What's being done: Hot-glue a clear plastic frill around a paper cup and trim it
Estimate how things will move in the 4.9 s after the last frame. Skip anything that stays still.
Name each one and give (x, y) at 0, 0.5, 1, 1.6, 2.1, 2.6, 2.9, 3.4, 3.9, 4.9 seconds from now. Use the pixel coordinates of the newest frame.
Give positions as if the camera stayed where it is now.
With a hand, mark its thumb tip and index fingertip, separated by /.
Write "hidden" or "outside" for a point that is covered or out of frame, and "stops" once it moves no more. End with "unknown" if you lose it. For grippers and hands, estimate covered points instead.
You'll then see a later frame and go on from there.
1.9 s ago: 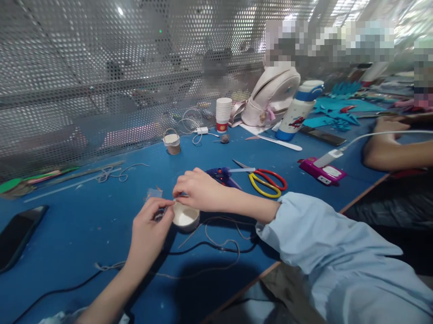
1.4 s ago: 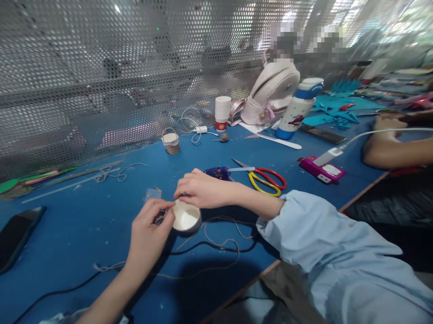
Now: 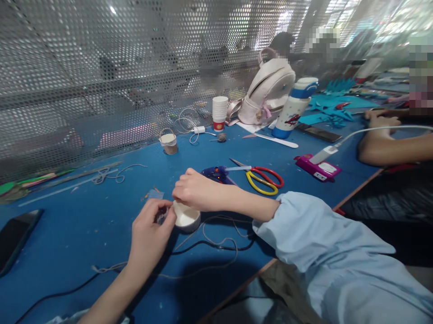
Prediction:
short white paper cup: (187, 217) (187, 217) (188, 214) (185, 213) (178, 214) (180, 215) (181, 212) (182, 212) (188, 209) (187, 218)
clear pleated plastic frill: (157, 197) (157, 196) (157, 196) (166, 200) (163, 199) (163, 199) (165, 196) (165, 196) (177, 190) (173, 198)
left hand: (172, 207)/(175, 209) (172, 207)/(174, 209) (173, 207)/(174, 208) (169, 229)/(163, 206) (170, 226)/(158, 201) (172, 225)/(156, 199) (173, 223)/(159, 197) (170, 215)/(171, 216) (173, 221)/(175, 223) (165, 214)/(169, 211)
right hand: (178, 198)/(182, 200) (180, 197)/(181, 199) (188, 192)/(180, 189) (199, 200)/(189, 205) (191, 223)/(189, 223) (195, 220)/(191, 224) (197, 217)/(189, 220) (191, 223)/(190, 223) (199, 218)/(197, 219) (196, 232)/(198, 230)

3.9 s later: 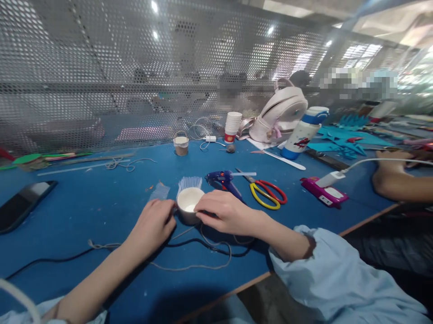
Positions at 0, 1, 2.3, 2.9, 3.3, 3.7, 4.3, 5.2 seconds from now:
blue hot glue gun: (222, 180) (222, 180) (221, 179) (217, 221) (207, 222) (205, 222) (203, 223) (201, 230)
left hand: (172, 215)/(173, 218) (168, 204)/(171, 202) (177, 201)/(178, 197) (181, 199)/(183, 196) (181, 200)/(183, 198) (180, 199)/(182, 198) (180, 201)/(183, 199) (179, 203)/(183, 199)
right hand: (198, 215)/(196, 215) (193, 226)/(195, 226) (219, 185)/(219, 188) (219, 223)/(216, 218) (214, 223)/(213, 218) (214, 215)/(213, 214) (213, 215)/(211, 216) (210, 220)/(211, 223)

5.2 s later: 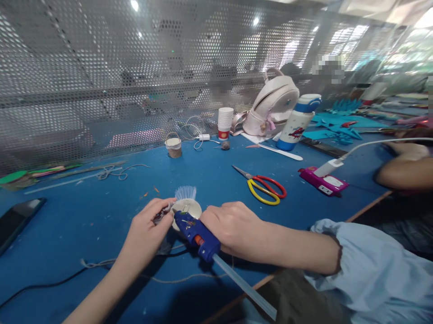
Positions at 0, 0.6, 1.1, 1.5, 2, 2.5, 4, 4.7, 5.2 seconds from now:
short white paper cup: (186, 214) (185, 217) (186, 215) (186, 215) (186, 217) (187, 219) stops
clear pleated plastic frill: (181, 193) (180, 193) (181, 193) (181, 194) (182, 193) (182, 193) (174, 202) (175, 206) (174, 207)
blue hot glue gun: (198, 236) (199, 231) (197, 236) (197, 233) (213, 236) (225, 182) stops
left hand: (174, 209)/(178, 204) (173, 211)/(178, 205) (174, 211)/(179, 205) (175, 212)/(180, 205) (174, 212)/(179, 205) (173, 213)/(178, 204) (174, 213)/(175, 211) (172, 213)/(173, 213) (172, 214)/(173, 214)
right hand: (208, 224)/(209, 227) (215, 221)/(213, 226) (214, 222)/(211, 230) (216, 222)/(212, 230) (216, 238)/(215, 233) (222, 186)/(228, 194) (182, 199)/(184, 200) (183, 198)/(186, 201) (179, 194)/(179, 200)

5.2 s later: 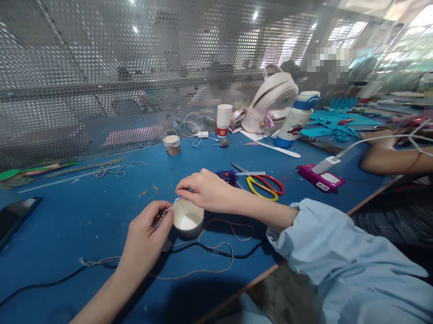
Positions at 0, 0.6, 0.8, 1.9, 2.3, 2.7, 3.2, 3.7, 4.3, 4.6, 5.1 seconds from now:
clear pleated plastic frill: (174, 204) (170, 208) (170, 208) (172, 203) (172, 200) (172, 203) (164, 222) (164, 219) (166, 213) (166, 218) (176, 200)
left hand: (172, 211)/(173, 211) (169, 209)/(171, 211) (170, 210)/(171, 212) (167, 215)/(177, 208) (167, 215)/(178, 210) (169, 209)/(171, 214) (178, 199)/(171, 193) (177, 198)/(170, 196) (175, 199)/(175, 199) (175, 197)/(174, 201) (178, 206)/(176, 208)
right hand: (179, 191)/(179, 198) (177, 202)/(181, 203) (177, 201)/(185, 202) (180, 198)/(180, 203) (182, 199)/(178, 200) (177, 200)/(177, 199) (177, 201)/(181, 194) (177, 203)/(186, 200) (181, 206)/(193, 201) (192, 200)/(190, 201) (185, 219)/(182, 206)

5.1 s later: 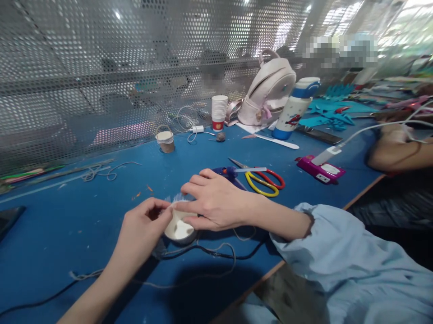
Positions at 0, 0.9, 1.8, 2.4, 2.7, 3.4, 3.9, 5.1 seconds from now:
short white paper cup: (180, 227) (181, 222) (188, 221) (190, 209) (194, 205) (192, 206) (190, 210) (189, 207)
clear pleated plastic frill: (171, 202) (176, 197) (162, 215) (159, 204) (174, 195) (172, 193) (176, 190) (168, 191)
left hand: (174, 208)/(172, 210) (174, 210)/(170, 213) (143, 247)/(147, 238) (159, 223)/(145, 201) (164, 207)/(158, 216) (162, 190)/(161, 190) (184, 190)/(169, 199) (175, 187)/(166, 197)
right hand: (182, 222)/(179, 208) (187, 220)/(185, 206) (226, 217)/(210, 214) (203, 221)/(191, 219) (204, 219)/(192, 215) (202, 220)/(192, 217) (206, 223)/(193, 220) (227, 183)/(229, 188)

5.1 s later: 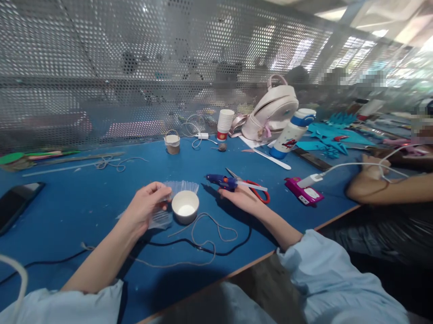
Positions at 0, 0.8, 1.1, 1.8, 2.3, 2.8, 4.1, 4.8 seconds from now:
blue hot glue gun: (223, 183) (215, 206) (203, 213) (197, 213) (196, 213) (196, 213) (194, 213) (224, 181)
left hand: (176, 188)/(167, 194) (174, 187)/(165, 187) (176, 187)/(174, 185) (181, 197)/(175, 182) stops
right hand: (220, 190)/(222, 195) (212, 214)/(212, 209) (206, 216)/(207, 213) (202, 213)/(203, 209) (203, 212)/(203, 209) (202, 212)/(203, 210) (203, 212)/(201, 209) (218, 189)/(222, 190)

